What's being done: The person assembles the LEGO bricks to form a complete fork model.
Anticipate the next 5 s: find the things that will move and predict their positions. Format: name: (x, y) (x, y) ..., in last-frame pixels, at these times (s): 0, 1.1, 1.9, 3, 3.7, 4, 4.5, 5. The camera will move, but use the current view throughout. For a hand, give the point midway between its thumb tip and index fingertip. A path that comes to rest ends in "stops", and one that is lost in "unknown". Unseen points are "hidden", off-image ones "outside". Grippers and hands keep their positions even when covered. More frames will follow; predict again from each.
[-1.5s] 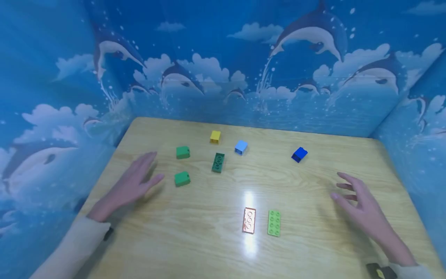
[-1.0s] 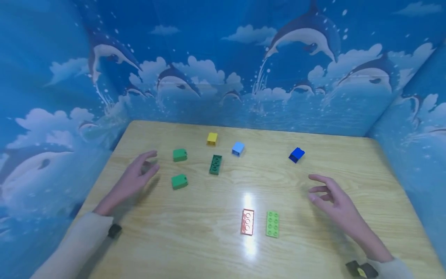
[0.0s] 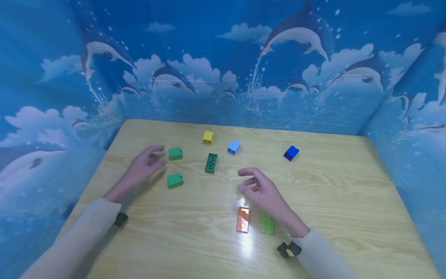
green square brick: (176, 153) (176, 153) (175, 155) (173, 164) stops
green square brick: (175, 181) (175, 181) (173, 182) (182, 162) (174, 158) stops
left hand: (163, 154) (175, 152) (176, 153) (172, 163) stops
right hand: (238, 180) (181, 179) (173, 183) (178, 163) (173, 155) (170, 155) stops

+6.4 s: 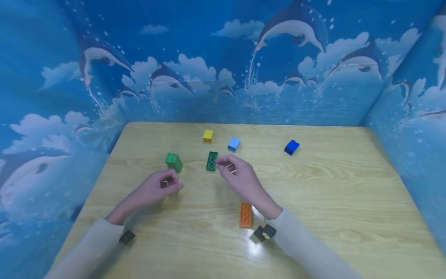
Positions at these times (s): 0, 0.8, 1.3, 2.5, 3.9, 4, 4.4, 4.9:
orange flat plate: (246, 215) (246, 215) (246, 215) (243, 211) (237, 193) (236, 193) (238, 192) (240, 191)
lime green flat plate: (271, 216) (271, 216) (271, 216) (276, 213) (274, 204) (273, 202) (270, 197) (262, 194)
left hand: (179, 187) (220, 194) (237, 208) (250, 213) (237, 195) stops
right hand: (216, 164) (267, 192) (271, 209) (271, 213) (276, 206) (275, 205) (273, 197) (267, 195)

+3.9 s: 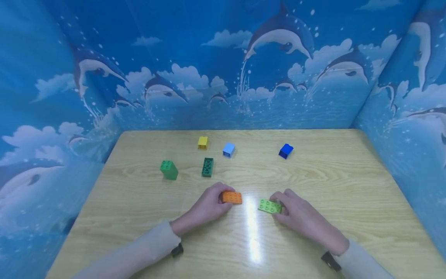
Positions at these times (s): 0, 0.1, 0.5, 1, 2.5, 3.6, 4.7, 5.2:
lime green flat plate: (270, 207) (269, 205) (265, 200) (258, 198) stops
right hand: (272, 209) (271, 208) (269, 201) (262, 198) (266, 190) (271, 179) (288, 147) (286, 150)

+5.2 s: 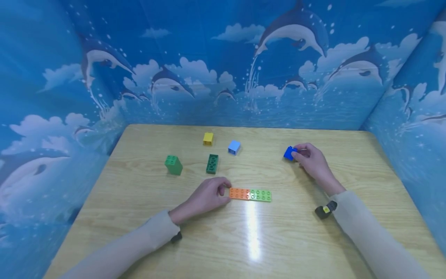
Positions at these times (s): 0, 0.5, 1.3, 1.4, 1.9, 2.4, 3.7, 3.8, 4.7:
dark blue square brick: (291, 153) (285, 162) (277, 181) (276, 183) (272, 193) (270, 193) (267, 193) stops
right hand: (293, 150) (288, 159) (280, 179) (279, 182) (274, 193) (272, 194) (268, 194) (267, 194) (270, 170)

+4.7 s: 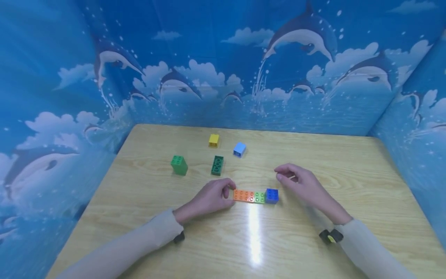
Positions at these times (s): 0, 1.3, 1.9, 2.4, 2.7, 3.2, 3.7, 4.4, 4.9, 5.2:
light blue square brick: (240, 150) (240, 150) (239, 149) (247, 149) (249, 153) (256, 154) (258, 161) (258, 179) (257, 191) (258, 193)
right hand: (276, 173) (246, 149) (240, 148) (248, 151) (250, 152) (256, 151) (260, 160) (259, 178) (258, 192) (258, 194)

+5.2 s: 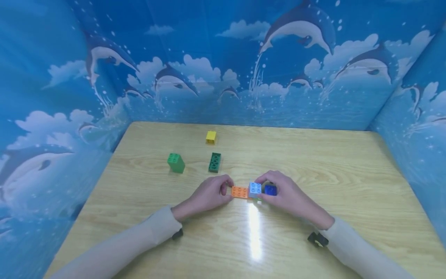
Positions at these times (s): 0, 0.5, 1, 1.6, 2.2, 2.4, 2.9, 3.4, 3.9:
yellow square brick: (210, 137) (210, 137) (210, 137) (210, 137) (210, 137) (211, 135) (212, 135) (216, 136) (220, 134)
left hand: (232, 193) (233, 194) (232, 190) (216, 149) (210, 132) (212, 129) (214, 133) (217, 134) (220, 134)

